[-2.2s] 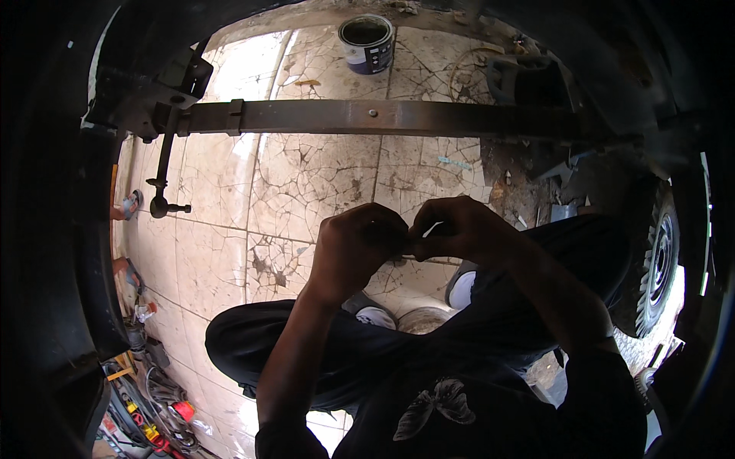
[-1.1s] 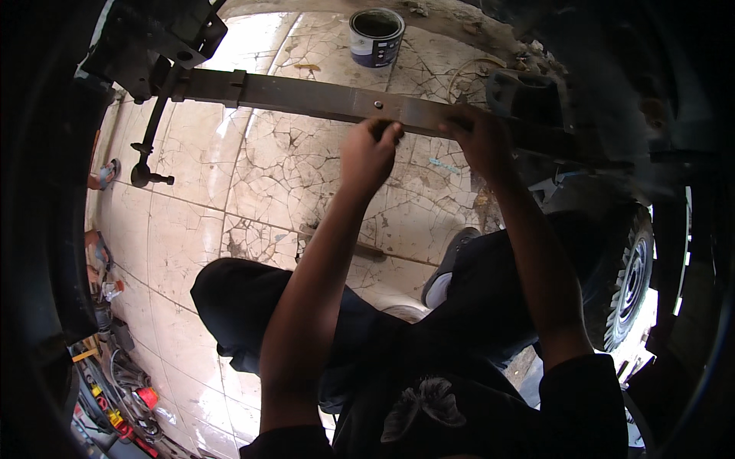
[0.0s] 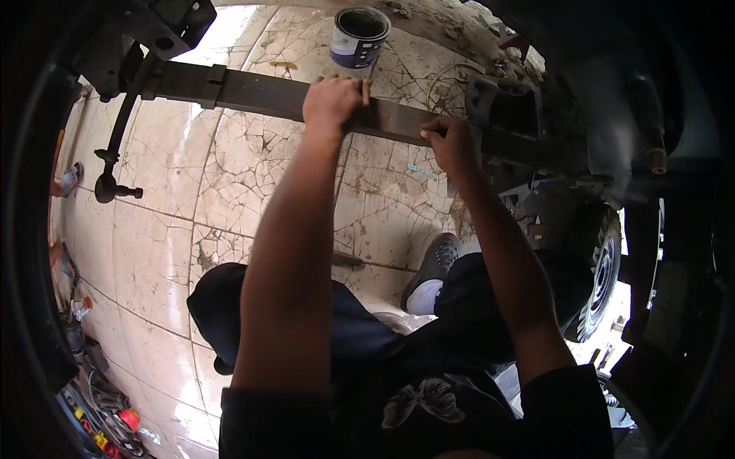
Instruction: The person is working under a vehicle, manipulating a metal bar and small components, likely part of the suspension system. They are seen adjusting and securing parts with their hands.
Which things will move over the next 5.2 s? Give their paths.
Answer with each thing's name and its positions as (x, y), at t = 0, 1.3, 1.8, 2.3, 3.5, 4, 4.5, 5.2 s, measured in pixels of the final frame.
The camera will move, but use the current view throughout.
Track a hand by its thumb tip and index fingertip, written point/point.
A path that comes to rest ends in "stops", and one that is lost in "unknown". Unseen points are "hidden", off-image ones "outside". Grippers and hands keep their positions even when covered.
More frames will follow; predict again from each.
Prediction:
small brown sandpaper piece: (430, 133) (433, 131) (439, 133) (427, 129) (462, 140) (458, 138) (423, 127) (475, 138)
right hand: (420, 131)/(424, 129) (427, 133)/(431, 126) (434, 138)/(436, 130) (420, 133)/(423, 124) (455, 141)/(458, 136) (447, 138)/(451, 131) (417, 127)/(421, 121) (462, 138)/(467, 134)

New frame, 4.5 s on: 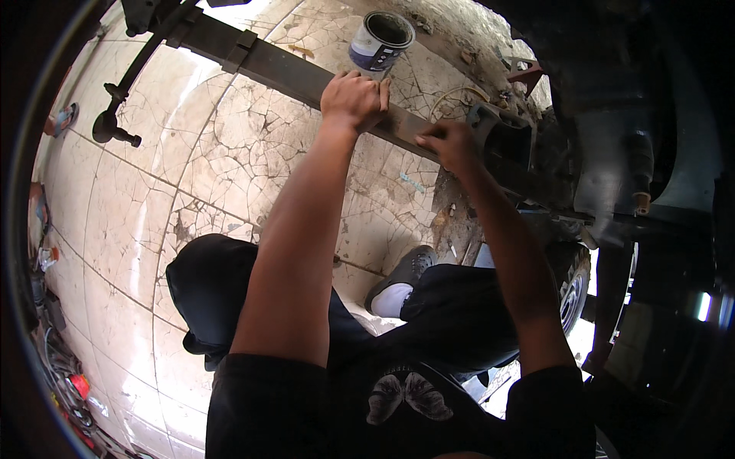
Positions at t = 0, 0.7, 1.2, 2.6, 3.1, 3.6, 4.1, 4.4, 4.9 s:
small brown sandpaper piece: (426, 139) (472, 159) (435, 143) (463, 149) (483, 159) (455, 146) (442, 134) (434, 125) (450, 134)
right hand: (420, 138)/(425, 133) (461, 156)/(466, 154) (428, 144)/(434, 137) (457, 150)/(462, 146) (473, 157)/(478, 153) (450, 148)/(454, 143) (434, 133)/(439, 129) (427, 127)/(431, 121) (442, 136)/(446, 130)

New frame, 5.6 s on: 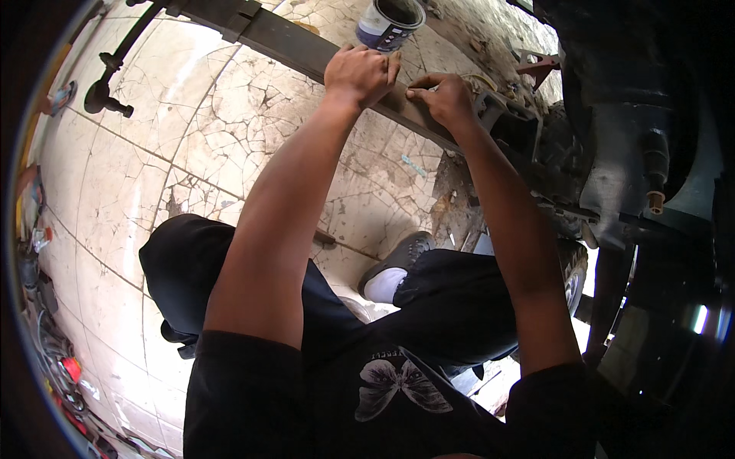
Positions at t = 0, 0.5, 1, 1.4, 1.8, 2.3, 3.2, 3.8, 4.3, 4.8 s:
small brown sandpaper piece: (416, 95) (438, 105) (437, 115) (431, 111) (401, 91) (398, 99) (408, 106) (436, 122) (416, 106) (416, 117)
left hand: (396, 56)/(377, 72) (395, 56)/(377, 71) (393, 50)/(382, 55) (393, 53)/(388, 52) (385, 42)/(382, 41) (326, 18)/(315, 22) (330, 20)/(320, 29) stops
right hand: (408, 95)/(413, 90) (428, 104)/(434, 98) (431, 114)/(433, 107) (428, 110)/(428, 103) (393, 89)/(392, 82) (394, 98)/(396, 92) (402, 105)/(404, 99) (427, 118)/(428, 107) (409, 103)/(414, 98) (404, 114)/(410, 112)

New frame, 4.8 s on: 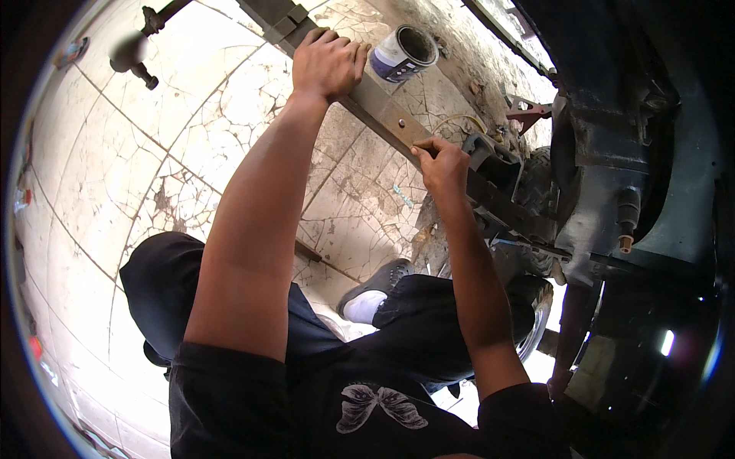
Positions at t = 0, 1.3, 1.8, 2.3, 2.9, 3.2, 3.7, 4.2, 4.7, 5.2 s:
small brown sandpaper piece: (423, 151) (433, 143) (426, 134) (417, 140) (424, 131) (419, 147) (420, 136) (421, 128) (412, 137) (413, 143)
right hand: (413, 147)/(418, 146) (423, 142)/(431, 142) (419, 130)/(424, 130) (412, 133)/(418, 134) (419, 130)/(425, 129) (412, 139)/(420, 138) (415, 131)/(422, 131) (414, 121)/(420, 122) (409, 129)/(416, 131) (408, 134)/(415, 136)

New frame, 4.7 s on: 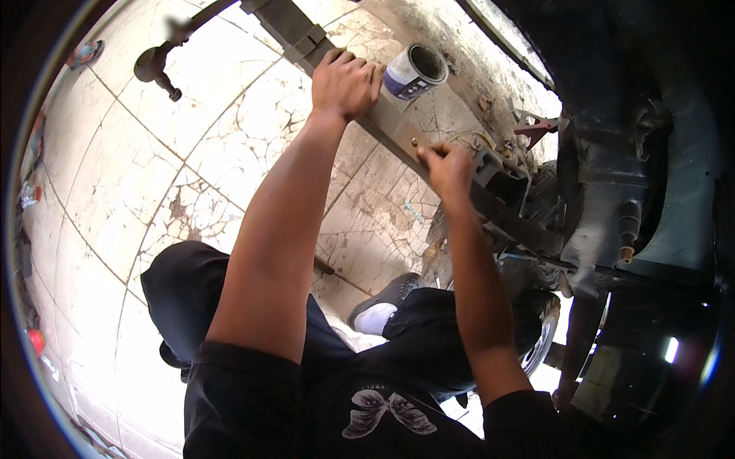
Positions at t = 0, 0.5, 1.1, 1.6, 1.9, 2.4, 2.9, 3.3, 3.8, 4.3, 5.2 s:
small brown sandpaper piece: (425, 156) (426, 162) (434, 146) (434, 146) (434, 150) (434, 144) (429, 156) (431, 146) (412, 131) (408, 130) (405, 136)
right hand: (422, 148)/(428, 150) (421, 153)/(427, 154) (430, 140)/(435, 140) (428, 141)/(434, 140) (429, 149)/(434, 149) (429, 137)/(434, 139) (425, 150)/(429, 148) (426, 141)/(427, 139) (408, 125)/(410, 125) (405, 123)/(408, 121) (401, 131)/(404, 130)

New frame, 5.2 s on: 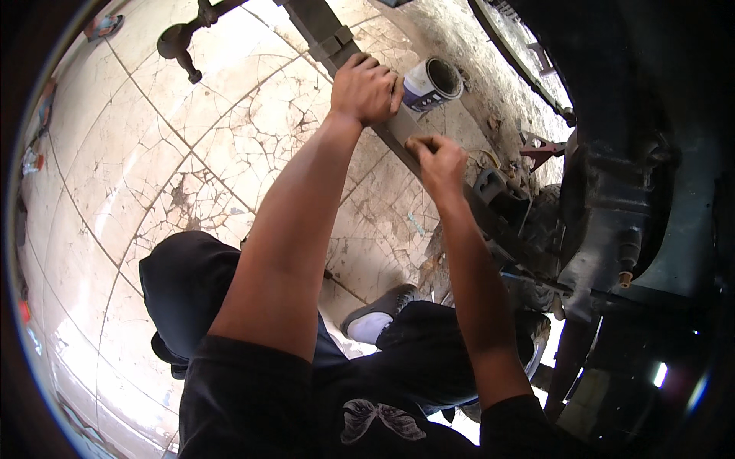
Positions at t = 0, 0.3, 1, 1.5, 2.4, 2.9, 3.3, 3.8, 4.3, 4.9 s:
small brown sandpaper piece: (415, 147) (412, 146) (330, 242) (351, 186) (358, 238) (358, 222) (348, 210) (347, 211) (355, 217) (360, 216)
left hand: (398, 79)/(386, 84) (399, 80)/(387, 85) (400, 73)/(392, 66) (426, 32)/(401, 33) (370, 226)/(364, 208) (363, 224)/(354, 189) (351, 206)/(340, 158) (346, 201)/(357, 157) (340, 209)/(343, 156) (352, 217)/(354, 164)
right hand: (412, 142)/(415, 141) (408, 141)/(414, 139) (328, 236)/(327, 235) (355, 199)/(348, 184) (365, 215)/(357, 203) (377, 210)/(369, 194) (353, 213)/(358, 194) (350, 214)/(345, 203) (375, 211)/(354, 204) (363, 217)/(371, 191)

